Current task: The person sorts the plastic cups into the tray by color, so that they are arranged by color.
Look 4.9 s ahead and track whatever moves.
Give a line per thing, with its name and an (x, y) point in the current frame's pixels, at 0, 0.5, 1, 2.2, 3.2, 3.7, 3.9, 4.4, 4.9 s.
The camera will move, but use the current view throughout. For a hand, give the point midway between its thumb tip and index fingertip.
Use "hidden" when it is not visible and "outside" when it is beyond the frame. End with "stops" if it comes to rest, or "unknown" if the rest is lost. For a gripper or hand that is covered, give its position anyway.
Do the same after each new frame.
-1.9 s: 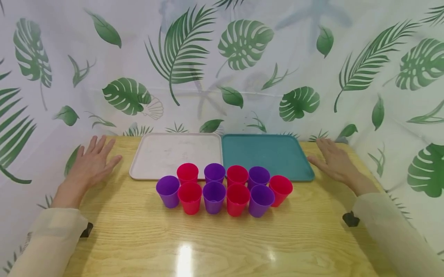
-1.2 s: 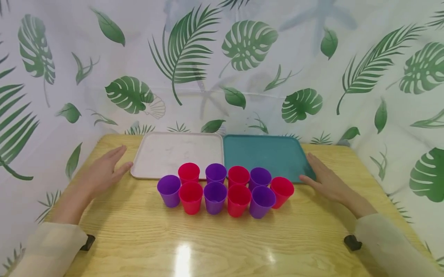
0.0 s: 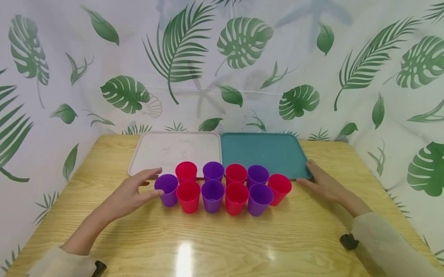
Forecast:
purple plastic cup: (167, 189) (167, 189) (166, 190) (146, 157) (150, 127) (150, 132) (150, 135) stops
left hand: (174, 177) (177, 179) (178, 181) (158, 150) (159, 122) (158, 126) (158, 127) (157, 125) (161, 120)

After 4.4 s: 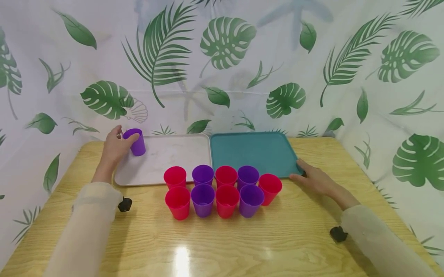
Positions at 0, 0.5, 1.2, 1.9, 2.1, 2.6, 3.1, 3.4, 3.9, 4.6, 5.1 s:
purple plastic cup: (203, 175) (203, 175) (203, 175) (203, 175) (203, 175) (202, 176) (202, 170) (193, 148) (161, 128) (159, 137) (158, 138)
left hand: (143, 130) (147, 125) (189, 144) (209, 164) (209, 168) (211, 170) (211, 163) (203, 140) (173, 123) (169, 130) (168, 130)

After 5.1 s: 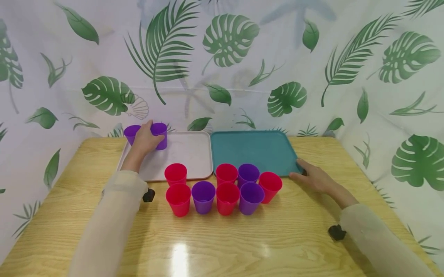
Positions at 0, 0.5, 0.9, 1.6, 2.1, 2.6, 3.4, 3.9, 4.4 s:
purple plastic cup: (203, 197) (203, 197) (203, 197) (203, 197) (203, 197) (203, 197) (203, 198) (202, 188) (185, 148)
left hand: (169, 128) (169, 119) (183, 116) (209, 150) (214, 172) (216, 181) (218, 188) (217, 178) (199, 139)

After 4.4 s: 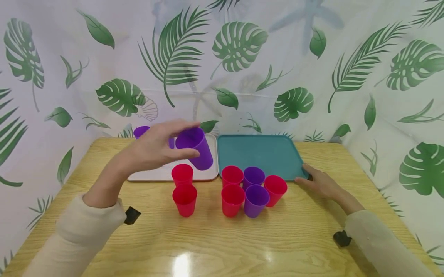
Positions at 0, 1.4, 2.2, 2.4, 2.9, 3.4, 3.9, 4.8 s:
purple plastic cup: (195, 148) (138, 154) stops
left hand: (207, 140) (154, 145) (155, 144) (153, 140) (158, 136) (182, 137) (220, 140) (255, 162)

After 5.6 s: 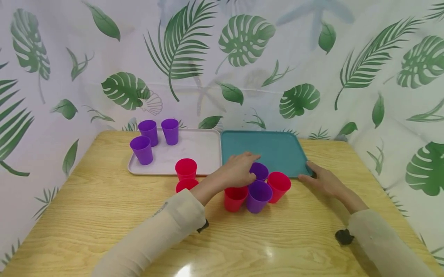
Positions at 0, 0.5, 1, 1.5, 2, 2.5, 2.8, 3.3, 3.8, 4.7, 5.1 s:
purple plastic cup: (259, 172) (258, 173) (259, 173) (252, 141) (183, 104) (168, 132) (169, 143) (170, 148) stops
left hand: (262, 163) (262, 167) (264, 166) (259, 134) (194, 99) (180, 125) (182, 135) (182, 140) (180, 130) (217, 128) (245, 149)

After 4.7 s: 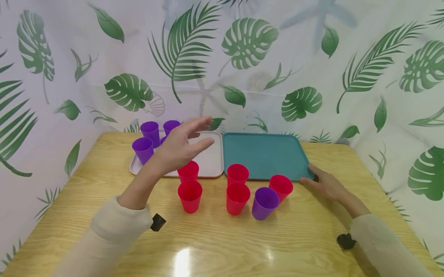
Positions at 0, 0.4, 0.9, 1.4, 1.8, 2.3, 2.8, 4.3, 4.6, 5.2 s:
purple plastic cup: (265, 203) (265, 203) (265, 203) (265, 203) (265, 203) (266, 204) (267, 204) (200, 124) (197, 131) (197, 140)
left hand: (220, 130) (247, 152) (267, 173) (272, 184) (272, 190) (273, 195) (273, 195) (211, 118) (207, 125) (208, 134)

